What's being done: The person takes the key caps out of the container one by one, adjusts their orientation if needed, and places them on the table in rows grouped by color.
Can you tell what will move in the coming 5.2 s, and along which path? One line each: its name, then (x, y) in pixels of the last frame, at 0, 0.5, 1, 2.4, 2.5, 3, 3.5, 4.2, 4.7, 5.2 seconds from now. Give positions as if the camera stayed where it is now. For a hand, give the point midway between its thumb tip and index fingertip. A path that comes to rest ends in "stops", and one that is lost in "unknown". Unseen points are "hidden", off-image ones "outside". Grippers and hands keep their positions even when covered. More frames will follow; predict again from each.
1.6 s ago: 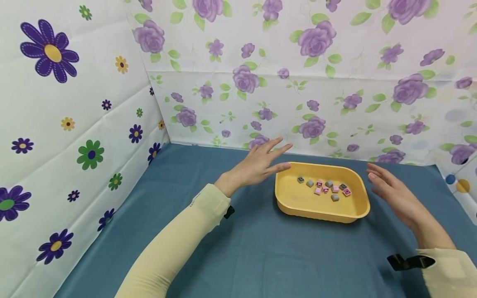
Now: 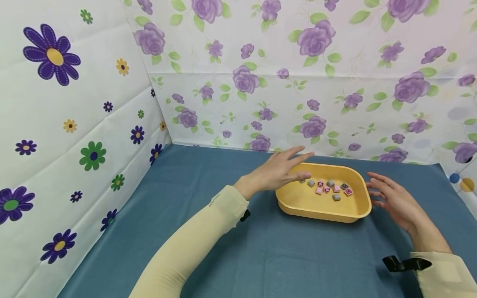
right hand: (362, 175) (359, 177) (357, 183) stops

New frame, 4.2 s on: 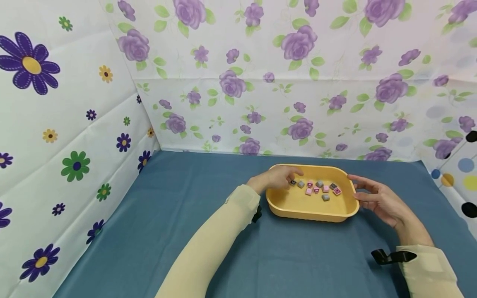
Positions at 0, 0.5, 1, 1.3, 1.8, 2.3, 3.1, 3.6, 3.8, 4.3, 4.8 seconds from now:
gray key cap: (292, 182) (295, 184) (296, 185) (298, 183) (302, 179) (302, 174) (300, 173) (299, 171) (297, 169) (290, 166) (281, 163)
left hand: (291, 179) (294, 181) (296, 185) (296, 182) (300, 177) (302, 174) (301, 174) (299, 170) (297, 169) (290, 166) (281, 163)

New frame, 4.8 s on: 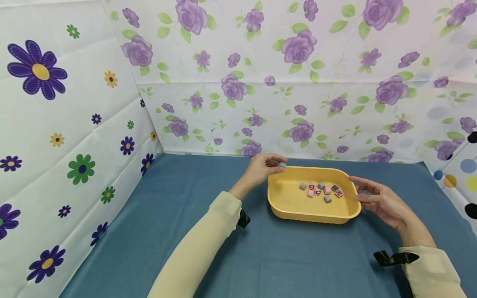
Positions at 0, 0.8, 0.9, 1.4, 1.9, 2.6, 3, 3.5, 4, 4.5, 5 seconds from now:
gray key cap: (282, 165) (262, 163) (259, 163) (250, 168) (247, 175) (246, 183) (247, 187) stops
left hand: (282, 165) (262, 164) (259, 164) (250, 169) (246, 175) (246, 183) (247, 186) (247, 187) (247, 186) (248, 178) (255, 173)

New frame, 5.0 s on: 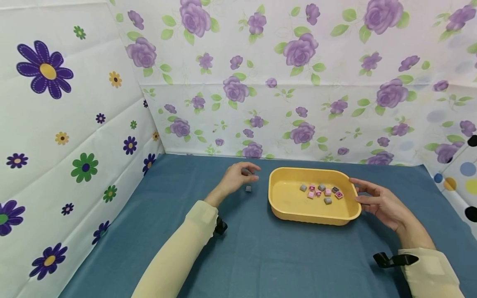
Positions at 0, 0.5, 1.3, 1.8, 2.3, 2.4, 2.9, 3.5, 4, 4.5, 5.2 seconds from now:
left hand: (256, 174) (264, 171) (277, 170) (281, 173) (285, 173) (287, 173) (293, 174) (299, 175) (303, 178) (305, 182) (306, 187)

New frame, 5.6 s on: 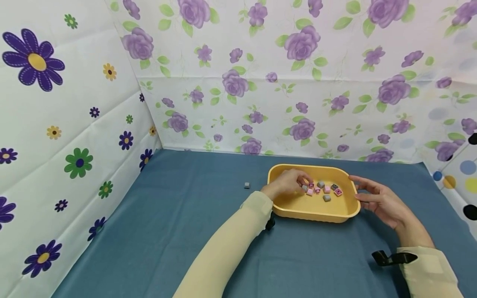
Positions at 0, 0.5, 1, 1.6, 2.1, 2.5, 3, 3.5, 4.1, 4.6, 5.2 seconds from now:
gray key cap: (304, 188) (305, 187) (307, 181) (302, 174) (295, 170) (287, 168) (283, 167) (277, 168) (268, 166) (262, 166) (252, 168)
left hand: (304, 186) (305, 184) (307, 179) (301, 172) (295, 168) (288, 165) (283, 165) (276, 165) (267, 164) (261, 162) (252, 165)

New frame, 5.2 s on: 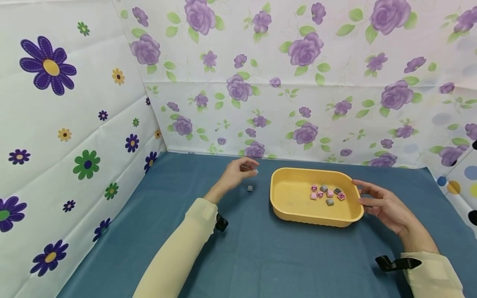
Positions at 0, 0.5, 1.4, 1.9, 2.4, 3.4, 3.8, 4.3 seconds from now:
gray key cap: (256, 171) (248, 174) (239, 183) (240, 186) (240, 187) hidden hidden hidden
left hand: (255, 168) (247, 171) (238, 181) (240, 184) (241, 183) (265, 173) (267, 171) (279, 169)

